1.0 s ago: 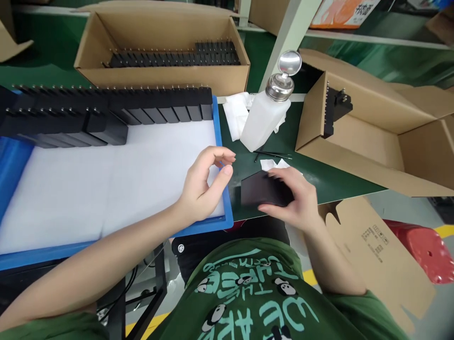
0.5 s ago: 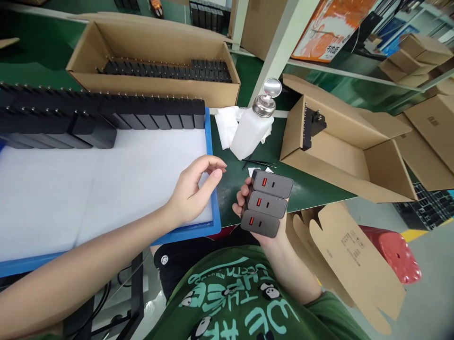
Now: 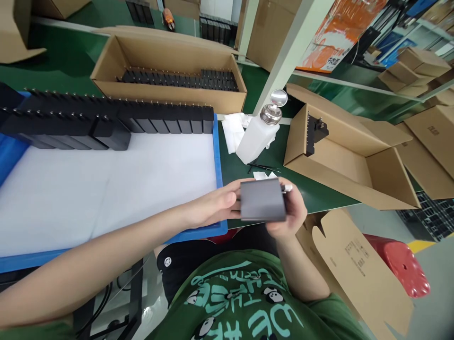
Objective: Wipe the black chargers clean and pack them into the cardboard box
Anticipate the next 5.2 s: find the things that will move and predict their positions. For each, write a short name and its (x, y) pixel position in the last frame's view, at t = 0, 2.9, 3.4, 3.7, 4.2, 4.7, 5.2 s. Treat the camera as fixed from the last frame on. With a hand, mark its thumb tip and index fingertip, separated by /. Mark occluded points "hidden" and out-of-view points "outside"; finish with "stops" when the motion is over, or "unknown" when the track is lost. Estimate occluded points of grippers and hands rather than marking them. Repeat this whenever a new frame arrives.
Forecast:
bunch of three black chargers: hidden (57, 134) (77, 125) (80, 128) (204, 169) (261, 203) (258, 202)
left hand: (236, 183)/(253, 183) (99, 143)/(60, 127) (109, 131)/(76, 119) (121, 133)/(55, 106) (221, 182)/(167, 125) (265, 223)/(262, 165) (256, 215)/(255, 188)

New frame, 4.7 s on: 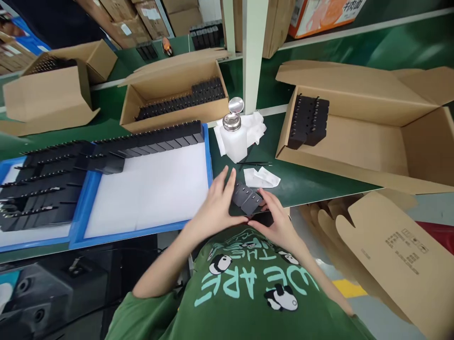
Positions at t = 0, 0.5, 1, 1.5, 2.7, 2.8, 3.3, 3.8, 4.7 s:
small crumpled white wipe: (261, 178) (261, 178) (255, 178) (274, 174) (270, 137) stops
white cleaning cloth: hidden hidden hidden hidden (255, 130) (257, 127) (265, 138) (225, 182) (242, 117)
left hand: (249, 217)/(236, 168) (242, 210)/(242, 187) (238, 199)/(241, 173) (228, 185)/(233, 175) (226, 184)/(229, 167) (226, 184)/(228, 167) (226, 181)/(230, 169) (217, 176)/(220, 182) (212, 168)/(220, 176)
right hand: (251, 221)/(259, 189) (248, 213)/(248, 186) (259, 187)/(252, 180) (274, 158)/(269, 159) (239, 127)/(241, 124) (245, 117)/(249, 119) (275, 130)/(275, 132) (227, 181)/(231, 179) (240, 115)/(232, 116)

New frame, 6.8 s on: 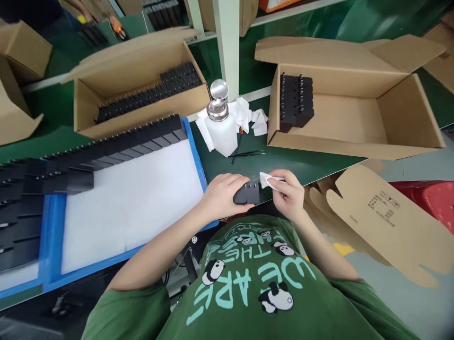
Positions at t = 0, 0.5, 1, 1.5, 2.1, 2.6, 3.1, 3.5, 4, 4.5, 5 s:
white cleaning cloth: (268, 180) (258, 173) (224, 178) (238, 178) (261, 179) (221, 181) (226, 181) (227, 181) (234, 180) (245, 179) (265, 181)
left hand: (252, 203)/(249, 184) (257, 216)/(265, 210) (252, 209)/(262, 211) (253, 208)/(262, 210) (252, 207)/(263, 211) (252, 207)/(262, 209) (253, 208)/(261, 208) (253, 207)/(260, 208) (254, 208)/(260, 208) (254, 207)/(260, 209) (252, 205)/(259, 208)
right hand: (277, 183)/(265, 183) (264, 173)/(254, 179) (228, 177)/(224, 189) (244, 176)/(242, 188) (270, 178)/(266, 191) (225, 177)/(219, 190) (232, 179)/(228, 191) (234, 178)/(228, 190) (239, 177)/(234, 189) (251, 177)/(244, 187) (270, 177)/(264, 191)

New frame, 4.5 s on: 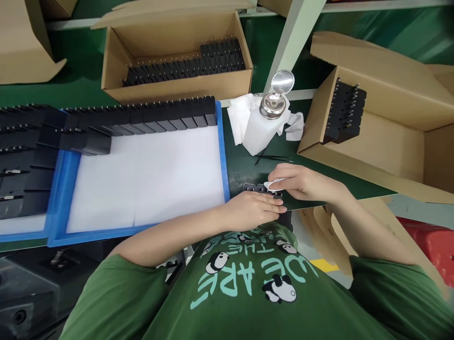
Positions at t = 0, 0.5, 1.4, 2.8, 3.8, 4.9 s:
bunch of three black chargers: (261, 192) (263, 193) (273, 200) (268, 202) stops
white cleaning cloth: (273, 185) (293, 192) (286, 212) (275, 209) (278, 210) (272, 209)
left hand: (274, 215)/(278, 218) (274, 213)/(279, 217) (278, 211)/(293, 181) (276, 206)/(289, 179) (273, 205)/(285, 181) (272, 206)/(285, 181)
right hand: (280, 185)/(269, 193) (300, 190)/(290, 202) (294, 220)/(281, 216) (278, 219)/(270, 218) (283, 221)/(275, 220) (283, 220)/(276, 223)

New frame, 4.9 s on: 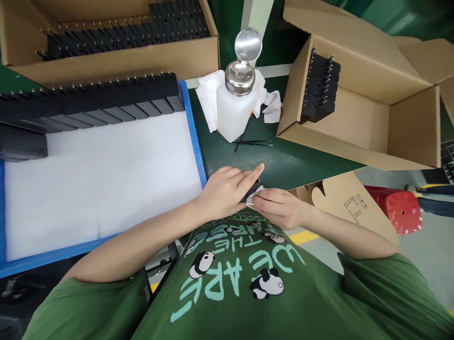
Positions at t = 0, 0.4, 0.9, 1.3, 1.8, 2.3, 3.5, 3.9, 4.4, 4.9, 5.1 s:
bunch of three black chargers: (248, 190) (248, 190) (252, 191) (251, 191) (249, 190) (251, 192) (249, 191) (245, 190) (241, 190) (237, 187) (236, 185)
white cleaning cloth: (254, 198) (255, 199) (265, 199) (262, 204) (254, 203) (263, 201) (254, 202) (254, 201) (236, 207) (256, 199) (233, 200)
left hand: (255, 194)/(264, 167) (255, 194)/(265, 166) (257, 198)/(266, 164) (257, 197)/(263, 166) (255, 195)/(261, 166) (257, 198)/(263, 165) (253, 196)/(263, 165) (243, 200)/(257, 162) (239, 207)/(258, 157) (222, 202)/(235, 171) (221, 199)/(236, 174)
right hand: (265, 208)/(259, 211) (265, 208)/(258, 209) (272, 208)/(259, 207) (270, 207)/(256, 205) (267, 208)/(256, 209) (262, 205)/(260, 208) (261, 205)/(257, 208) (260, 205)/(253, 208) (248, 209)/(234, 211) (266, 204)/(249, 198) (238, 207)/(228, 205)

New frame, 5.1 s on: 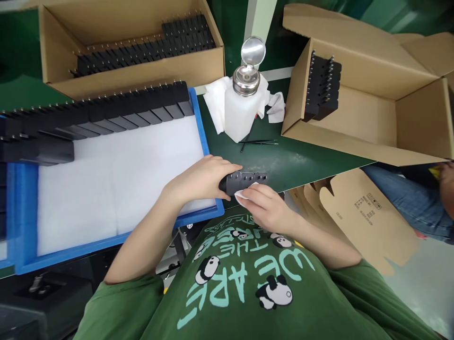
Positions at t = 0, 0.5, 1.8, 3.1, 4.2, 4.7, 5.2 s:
bunch of three black chargers: (243, 182) (234, 184) (245, 183) (251, 185) (247, 178) stops
white cleaning cloth: (241, 195) (239, 173) (243, 200) (289, 175) (277, 173) (263, 162) (279, 156)
left hand: (229, 196)/(242, 172) (231, 195)/(229, 183) (230, 202)/(233, 180) (259, 201)/(262, 172) (260, 199)/(265, 196) (261, 197)/(265, 194) (264, 202)/(266, 199)
right hand: (246, 202)/(237, 200) (246, 183)/(240, 188) (249, 205)/(239, 206) (294, 176)/(284, 170) (283, 177)/(270, 165) (272, 165)/(254, 167) (285, 155)/(270, 162)

